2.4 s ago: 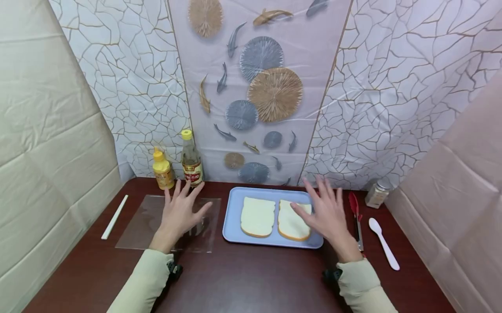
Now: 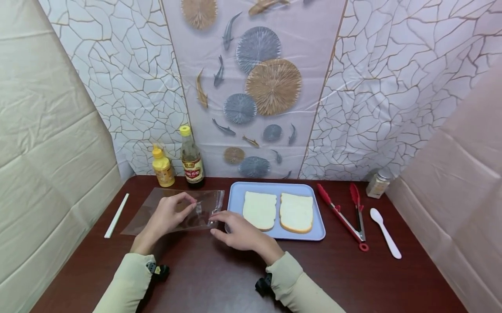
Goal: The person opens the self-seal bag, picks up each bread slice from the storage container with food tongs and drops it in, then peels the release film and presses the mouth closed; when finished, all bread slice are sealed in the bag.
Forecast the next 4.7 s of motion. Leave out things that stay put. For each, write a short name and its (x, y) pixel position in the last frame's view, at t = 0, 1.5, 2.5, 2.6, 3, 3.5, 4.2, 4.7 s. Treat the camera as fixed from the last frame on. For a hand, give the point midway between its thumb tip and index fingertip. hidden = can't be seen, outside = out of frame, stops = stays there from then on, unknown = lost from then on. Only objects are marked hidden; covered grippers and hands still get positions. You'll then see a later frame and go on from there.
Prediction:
red-tipped metal food tongs: (350, 217) (349, 217) (332, 220) (326, 226) (316, 240) (317, 244) (323, 223) (319, 221)
white bread slice: (296, 213) (296, 213) (296, 213) (296, 213) (296, 213) (296, 213) (297, 203) (297, 202)
right hand: (216, 224) (351, 216) (340, 222) (332, 227) (323, 241) (324, 247) (330, 222) (327, 224)

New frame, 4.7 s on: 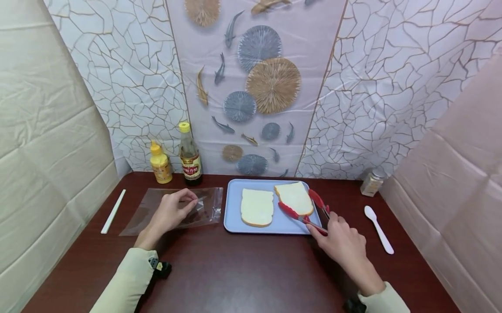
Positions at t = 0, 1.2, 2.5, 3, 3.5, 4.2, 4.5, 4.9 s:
red-tipped metal food tongs: (317, 217) (317, 207) (316, 204) (279, 200) (260, 205) (257, 209) (258, 206) (255, 205)
white bread slice: (295, 199) (290, 195) (290, 191) (248, 193) (230, 205) (228, 206) (228, 205) (224, 203)
right hand: (324, 221) (320, 214) (320, 211) (286, 202) (265, 206) (263, 211) (265, 208) (262, 206)

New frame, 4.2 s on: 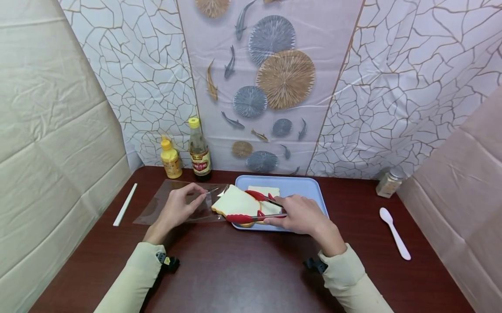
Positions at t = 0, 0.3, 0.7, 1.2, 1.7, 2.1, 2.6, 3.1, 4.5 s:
clear self-seal plastic bag: (185, 203) (185, 204) (185, 204) (184, 203) (188, 197) (189, 197) (194, 196) stops
red-tipped metal food tongs: (266, 208) (267, 205) (264, 204) (257, 208) (254, 202) (244, 207) (247, 204) (243, 206) (235, 207)
white bread slice: (237, 204) (236, 203) (233, 201) (226, 209) (224, 200) (219, 205) (221, 201) (217, 202) (208, 199)
left hand: (211, 194) (211, 193) (211, 193) (206, 189) (210, 194) (214, 195) (217, 196) (218, 199) (221, 199)
right hand: (273, 211) (275, 208) (271, 206) (265, 208) (261, 203) (252, 208) (254, 204) (250, 207) (243, 209)

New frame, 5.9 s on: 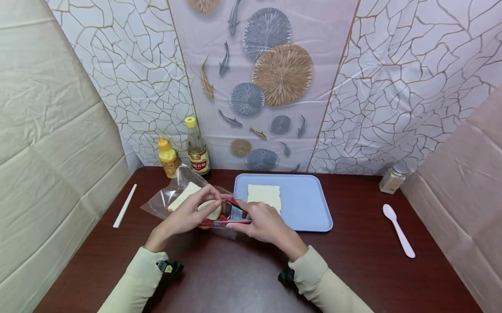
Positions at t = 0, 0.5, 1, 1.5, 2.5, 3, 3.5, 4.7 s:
red-tipped metal food tongs: (227, 210) (227, 209) (225, 210) (227, 212) (241, 211) (272, 211) (296, 216) (303, 207)
white bread slice: (264, 198) (264, 198) (264, 198) (264, 198) (264, 198) (264, 198) (269, 199) (274, 192)
left hand: (225, 201) (226, 204) (225, 203) (218, 202) (219, 197) (211, 194) (211, 195) (215, 195)
right hand: (236, 213) (235, 210) (234, 209) (235, 214) (250, 214) (278, 212) (304, 217) (310, 208)

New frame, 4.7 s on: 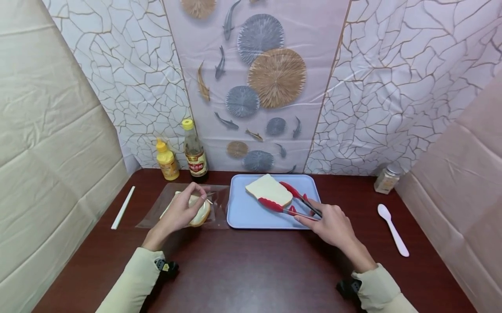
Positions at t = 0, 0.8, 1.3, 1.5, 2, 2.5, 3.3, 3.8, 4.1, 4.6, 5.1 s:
clear self-seal plastic bag: (185, 206) (174, 208) (171, 206) (172, 205) (174, 205) (174, 207) (179, 206) (182, 206) stops
red-tipped metal food tongs: (299, 207) (278, 213) (258, 210) (254, 213) (239, 208) (227, 210) (222, 210) (222, 212) (220, 211) (218, 215) (216, 214)
white bread slice: (186, 209) (171, 208) (175, 212) (174, 211) (175, 214) (173, 218) hidden hidden hidden hidden hidden
white bread slice: (269, 192) (241, 202) (224, 204) (219, 208) (207, 204) (197, 208) (194, 207) (194, 208) (192, 207) (192, 209) (186, 205)
left hand: (212, 196) (204, 200) (200, 197) (199, 196) (201, 197) (199, 196) (207, 197) (209, 198) (209, 197) (213, 201) (214, 200)
right hand: (306, 208) (285, 213) (265, 210) (260, 211) (246, 208) (235, 208) (230, 211) (229, 211) (227, 210) stops

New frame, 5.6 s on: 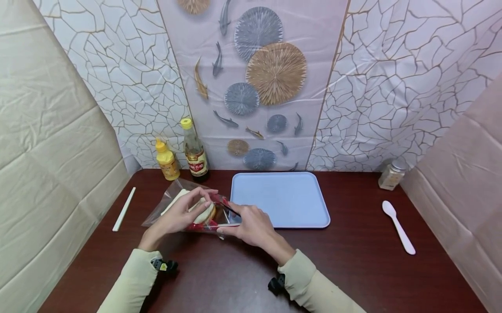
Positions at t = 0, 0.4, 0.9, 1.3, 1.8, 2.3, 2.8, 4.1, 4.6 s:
red-tipped metal food tongs: (219, 215) (226, 214) (240, 215) (240, 211) (243, 211) (245, 208) (275, 203) (357, 206) (354, 206)
white bread slice: (191, 207) (185, 206) (190, 207) (191, 206) (196, 209) (197, 209) (191, 207) (179, 205) (178, 204)
left hand: (215, 202) (213, 202) (216, 204) (217, 202) (214, 198) (210, 194) (208, 198) (209, 195) (206, 188)
right hand: (227, 214) (235, 214) (247, 215) (248, 211) (250, 210) (252, 208) (282, 204) (364, 206) (357, 191)

